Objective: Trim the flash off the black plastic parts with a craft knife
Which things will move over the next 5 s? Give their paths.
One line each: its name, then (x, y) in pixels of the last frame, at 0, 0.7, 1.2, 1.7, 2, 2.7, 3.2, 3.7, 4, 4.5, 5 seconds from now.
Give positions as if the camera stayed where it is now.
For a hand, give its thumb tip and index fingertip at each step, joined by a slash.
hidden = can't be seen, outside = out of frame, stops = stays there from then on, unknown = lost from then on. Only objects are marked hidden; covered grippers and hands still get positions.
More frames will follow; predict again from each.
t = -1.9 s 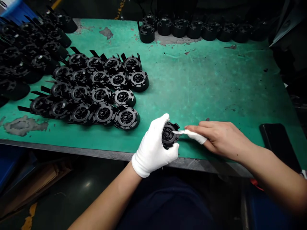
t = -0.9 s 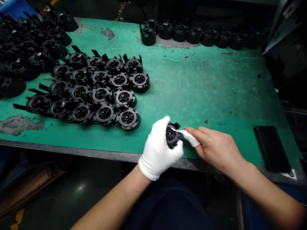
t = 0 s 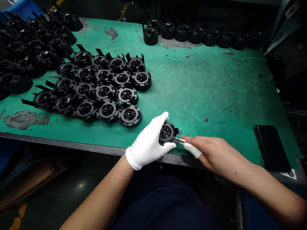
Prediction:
black round plastic part: (167, 133) (170, 134) (168, 138) (168, 140) (167, 143) (169, 126) (169, 126) (173, 147) (166, 164) (172, 161) (171, 159)
craft knife: (184, 142) (182, 142) (174, 164) (171, 183) (227, 177) (194, 122) (185, 133) (192, 148) (188, 170) (181, 169) (177, 165)
left hand: (175, 144)/(170, 113) (174, 148)/(179, 116) (176, 147)/(162, 122) (181, 150)/(164, 128) (170, 147)/(167, 124) (177, 135)/(165, 110) (176, 134)/(166, 111) (173, 130)/(167, 115) (168, 165)/(162, 144) (173, 167)/(170, 151) (173, 168)/(169, 150)
right hand: (199, 150)/(181, 139) (196, 146)/(180, 145) (171, 180)/(162, 175) (171, 174)/(166, 180) (235, 168)/(223, 170) (200, 130)/(190, 122) (197, 135)/(185, 129) (183, 160)/(178, 133) (177, 178)/(172, 157) (186, 171)/(173, 172) (180, 168)/(175, 178)

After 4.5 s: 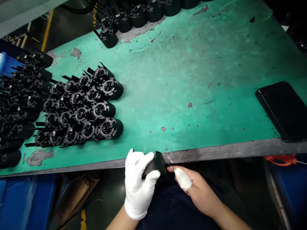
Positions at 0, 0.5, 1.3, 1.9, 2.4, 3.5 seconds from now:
black round plastic part: (155, 166) (156, 170) (162, 170) (147, 166) (145, 168) (146, 171)
craft knife: (173, 169) (169, 166) (172, 169) (163, 170) (165, 167) (163, 167)
left hand: (157, 173)/(153, 156) (158, 174)/(153, 155) outside/(138, 171) (152, 171)/(147, 160) (153, 171)/(152, 163) (153, 174)/(157, 172)
right hand: (177, 171)/(168, 173) (171, 168)/(169, 179) (162, 181)/(151, 169) (166, 177)/(157, 177) (167, 173)/(159, 174) (167, 170)/(162, 178)

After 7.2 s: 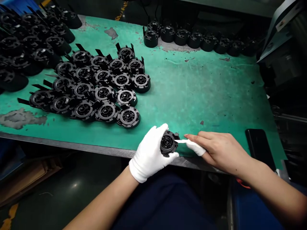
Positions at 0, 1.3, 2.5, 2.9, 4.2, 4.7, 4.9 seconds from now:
black round plastic part: (168, 143) (158, 138) (160, 142) (160, 145) (164, 143) stops
craft knife: (187, 141) (187, 134) (179, 138) (206, 109) (178, 146) (187, 142) (184, 143)
left hand: (177, 154)/(168, 127) (171, 152)/(148, 123) (173, 156)/(154, 124) (161, 149)/(159, 125) (179, 158)/(165, 129) (176, 161)/(171, 129) (174, 166)/(168, 123)
right hand: (200, 147)/(185, 138) (195, 140)/(185, 133) (188, 142)/(177, 136) (209, 117)/(200, 112) (194, 157)/(179, 143) (194, 151)/(184, 140) (193, 150)/(181, 139)

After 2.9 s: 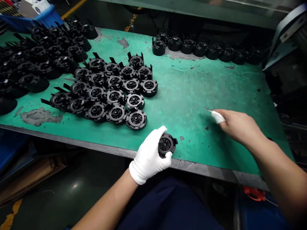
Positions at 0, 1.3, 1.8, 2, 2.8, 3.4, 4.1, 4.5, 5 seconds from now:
craft knife: (213, 112) (184, 148) (193, 144) (189, 145) (183, 144) (185, 143) (196, 137) (183, 144) (184, 143)
left hand: (167, 150)/(166, 126) (185, 159)/(172, 130) (182, 162)/(178, 130) (180, 166)/(175, 125) (185, 156)/(171, 127) (186, 157)/(171, 128) (185, 157)/(174, 149) (184, 154)/(168, 127) (184, 154)/(170, 128)
right hand: (215, 120)/(207, 115) (199, 159)/(185, 145) (200, 153)/(190, 142) (199, 152)/(187, 140) (194, 150)/(183, 140) (195, 150)/(185, 142) (199, 145)/(195, 144) (197, 151)/(184, 142) (201, 149)/(185, 142)

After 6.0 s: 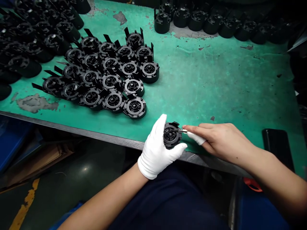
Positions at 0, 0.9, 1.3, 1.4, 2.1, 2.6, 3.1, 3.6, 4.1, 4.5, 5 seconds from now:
craft knife: (185, 132) (187, 141) (187, 140) (189, 135) (192, 143) (189, 147) (189, 143) (191, 139) (189, 145) (184, 150) (188, 141)
left hand: (185, 146)/(165, 116) (185, 147)/(168, 118) (187, 148)/(168, 118) (186, 151)/(166, 121) (186, 156)/(175, 122) (189, 156)/(173, 124) (189, 156)/(167, 125) (181, 155)/(169, 117) (183, 154)/(174, 121) (186, 155)/(173, 123) (188, 154)/(173, 127)
right hand: (200, 137)/(184, 128) (203, 149)/(186, 138) (198, 150)/(183, 139) (193, 144)/(183, 132) (205, 155)/(191, 140) (202, 161)/(190, 144) (192, 155)/(182, 139) (203, 149)/(191, 136) (202, 157)/(188, 143) (196, 165)/(184, 148) (197, 150)/(189, 139)

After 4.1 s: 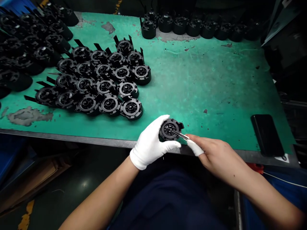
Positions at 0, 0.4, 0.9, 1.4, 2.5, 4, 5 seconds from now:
black round plastic part: (170, 130) (171, 131) (172, 134) (172, 134) (171, 132) (173, 132) (164, 124)
craft knife: (186, 138) (182, 144) (185, 135) (184, 135) (194, 138) (187, 144) (202, 135)
left hand: (181, 147)/(169, 117) (184, 147)/(168, 119) (186, 146)/(169, 123) (186, 145)/(169, 123) (182, 145)/(172, 119) (186, 146)/(170, 120) (171, 130)/(160, 105)
right hand: (199, 148)/(185, 137) (195, 156)/(182, 142) (194, 142)/(186, 133) (195, 142)/(187, 132) (204, 146)/(193, 138) (200, 153)/(185, 142) (214, 146)/(195, 137)

